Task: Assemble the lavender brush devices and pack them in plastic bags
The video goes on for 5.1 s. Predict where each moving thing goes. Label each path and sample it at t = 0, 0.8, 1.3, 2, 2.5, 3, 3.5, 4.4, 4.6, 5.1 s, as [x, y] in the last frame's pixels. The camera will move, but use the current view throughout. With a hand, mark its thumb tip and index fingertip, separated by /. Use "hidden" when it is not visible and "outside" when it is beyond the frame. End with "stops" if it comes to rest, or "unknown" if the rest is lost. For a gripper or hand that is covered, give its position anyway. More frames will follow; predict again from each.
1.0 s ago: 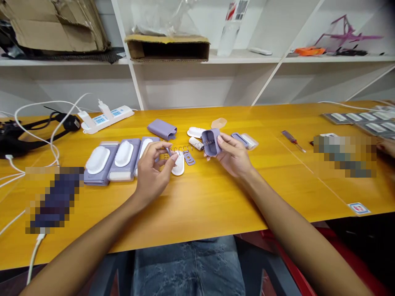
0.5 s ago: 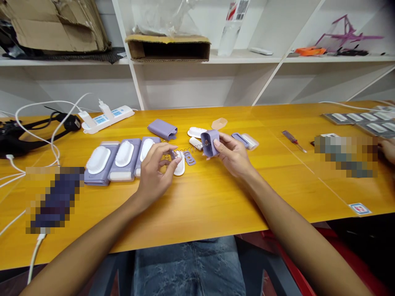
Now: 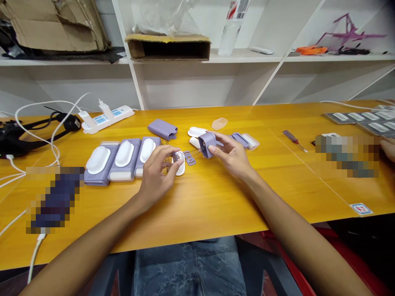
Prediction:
lavender end cap: [207, 145] [209, 152] [216, 149] [212, 165] [212, 168] stops
metal spring with lavender plate: [183, 155] [184, 158] [186, 158] [199, 194] stops
white roller: [194, 143] [194, 143] [194, 143] [194, 143] [194, 143] [194, 143] [194, 139] [235, 111] [236, 112] [218, 119]
lavender slotted brush body: [225, 140] [225, 140] [225, 140] [225, 140] [225, 140] [225, 140] [225, 140] [221, 144] [220, 142] [177, 149]
left hand: [180, 162]/[182, 152] [180, 161]/[180, 148] [184, 161]/[178, 148] [182, 165]/[184, 155] [193, 180]/[202, 178] unknown
right hand: [209, 146]/[207, 133] [209, 151]/[206, 140] [212, 142]/[211, 139] [199, 157]/[208, 160] [206, 153]/[217, 160] [202, 145]/[207, 151] [197, 142]/[196, 140] [231, 113]/[231, 113] [231, 113]/[231, 114] [214, 121]/[217, 114]

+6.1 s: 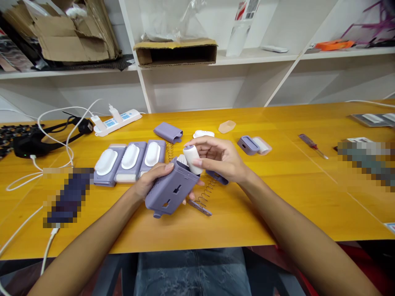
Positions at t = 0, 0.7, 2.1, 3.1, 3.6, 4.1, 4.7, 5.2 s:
white roller: [193, 159] [192, 167] [187, 163] [183, 162] [182, 160] [178, 156] [180, 156] [183, 157]
lavender slotted brush body: [172, 188] [176, 192] [172, 185] [174, 172] [176, 177] [173, 177] [174, 178] [178, 180]
left hand: [173, 163]/[193, 182] [179, 168]/[199, 178] [188, 174]/[188, 162] [186, 174]/[180, 149] [188, 168]/[190, 157] [182, 162]/[182, 171] [179, 162]/[180, 171] [182, 162]/[183, 173]
right hand: [192, 164]/[188, 148] [190, 172]/[179, 160] [194, 169]/[173, 157] [186, 164]/[174, 154] [186, 162]/[174, 153] [182, 170]/[174, 150] [178, 172]/[175, 148] [219, 139]/[206, 144]

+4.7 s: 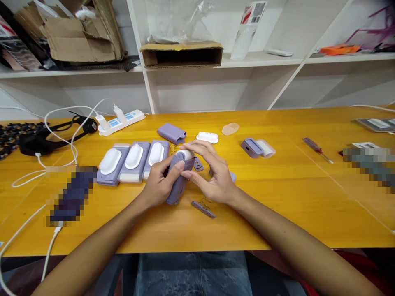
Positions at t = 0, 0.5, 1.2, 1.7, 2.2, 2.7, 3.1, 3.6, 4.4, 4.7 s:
clear plastic cover: [230, 129] [230, 129] [230, 129] [228, 136] [227, 140] [222, 142] [221, 145] [221, 152] [215, 154] [215, 152]
left hand: [184, 163]/[184, 171] [187, 163]/[188, 174] [183, 160]/[184, 145] [183, 159]/[177, 151] [182, 159]/[182, 147] [185, 161]/[182, 154] [186, 164]/[185, 152] [189, 166]/[186, 155] [189, 166]/[186, 155] [192, 174]/[189, 156]
right hand: [183, 173]/[181, 149] [226, 140]/[212, 145] [219, 139]/[216, 136] [226, 139]/[223, 132] [227, 142]/[223, 140] [222, 146]/[216, 144] [222, 140]/[220, 135] [212, 139]/[215, 135] [207, 151]/[217, 140] [216, 151]/[218, 145]

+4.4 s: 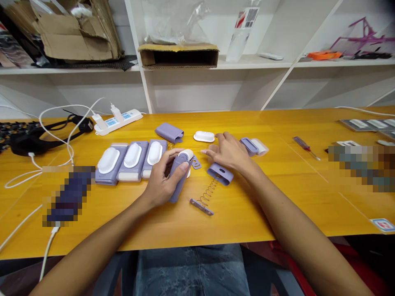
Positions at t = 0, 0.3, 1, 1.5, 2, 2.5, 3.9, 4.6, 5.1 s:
lavender end cap: [220, 173] [220, 173] [220, 173] [220, 173] hidden hidden [224, 185] [224, 183] [219, 184]
metal spring with lavender plate: [205, 201] [205, 201] [205, 201] [205, 201] [205, 201] [205, 201] [199, 164] [202, 164] [205, 162]
white roller: [186, 155] [189, 158] [191, 160] [188, 160] [186, 157] [176, 145] [142, 144] [150, 148] [142, 146]
lavender slotted brush body: [179, 178] [181, 172] [182, 180] [180, 181] [179, 179] [173, 170] [170, 154] [174, 157] [168, 153]
clear plastic cover: [213, 151] [212, 150] [194, 157] [192, 159] [189, 155] [176, 144] [144, 142] [154, 146] [147, 143]
left hand: [188, 164]/[185, 153] [191, 171]/[187, 154] [192, 167]/[185, 157] [193, 168]/[183, 154] [189, 162]/[185, 142] [169, 144]/[172, 140] [157, 143]/[145, 127] [166, 151]/[151, 134] [159, 151]/[143, 132]
right hand: [204, 150]/[214, 139] [213, 150]/[214, 144] [197, 163]/[187, 145] [194, 165]/[184, 149] [190, 163]/[179, 146] [208, 203]/[195, 195] [202, 172]/[202, 166] [192, 169]/[195, 167] [196, 179]/[193, 160]

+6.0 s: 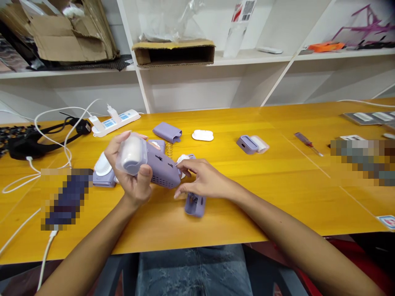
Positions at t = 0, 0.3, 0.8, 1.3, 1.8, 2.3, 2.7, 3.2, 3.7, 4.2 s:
lavender end cap: [195, 205] [209, 196] [203, 193] [198, 186] [193, 178] [189, 180] [182, 176] [186, 174] [186, 164] [185, 161]
metal spring with lavender plate: [186, 178] [183, 178] [178, 170] [180, 169] [182, 167] [183, 165] [174, 166] [175, 166] [177, 162] hidden
white roller: [137, 151] [136, 152] [122, 144] [136, 141] [141, 142] [134, 140] [124, 139] [127, 139] [127, 139] [131, 142]
lavender slotted brush body: [159, 165] [157, 170] [150, 156] [162, 158] [161, 155] [155, 150] [147, 147] [150, 149] [151, 148] [155, 151]
clear plastic cover: [136, 149] [136, 151] [121, 143] [135, 140] [139, 142] [133, 140] [123, 138] [125, 138] [126, 139] [130, 141]
right hand: [172, 194]/[179, 180] [181, 186]/[181, 180] [179, 184]/[181, 171] [178, 177]/[186, 156] [179, 172]/[187, 160] [180, 171]/[186, 160] [177, 190]/[181, 166] [182, 191]/[184, 171] [178, 180]/[183, 155] [174, 179]/[182, 151]

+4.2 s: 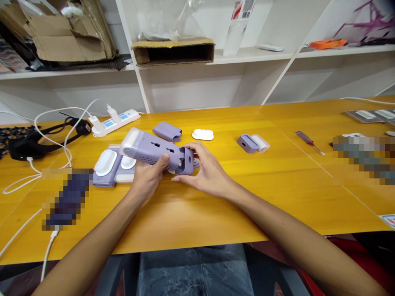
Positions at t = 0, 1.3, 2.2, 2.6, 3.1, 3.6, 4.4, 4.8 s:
white roller: [131, 142] [132, 142] [129, 139] [130, 139] [131, 137] [131, 134] [133, 136] [133, 139]
clear plastic cover: [130, 141] [131, 141] [128, 139] [129, 139] [130, 136] [130, 133] [132, 136] [132, 138]
left hand: [168, 152]/[164, 147] [174, 153]/[163, 140] [174, 153]/[162, 142] [175, 153]/[162, 145] [177, 154]/[163, 144] [176, 157]/[158, 145] stops
right hand: [174, 179]/[182, 150] [174, 174]/[185, 147] [173, 173]/[186, 144] [180, 161]/[184, 149] [179, 162]/[183, 153] [182, 158]/[183, 155] [182, 161]/[187, 154] [181, 162]/[186, 153]

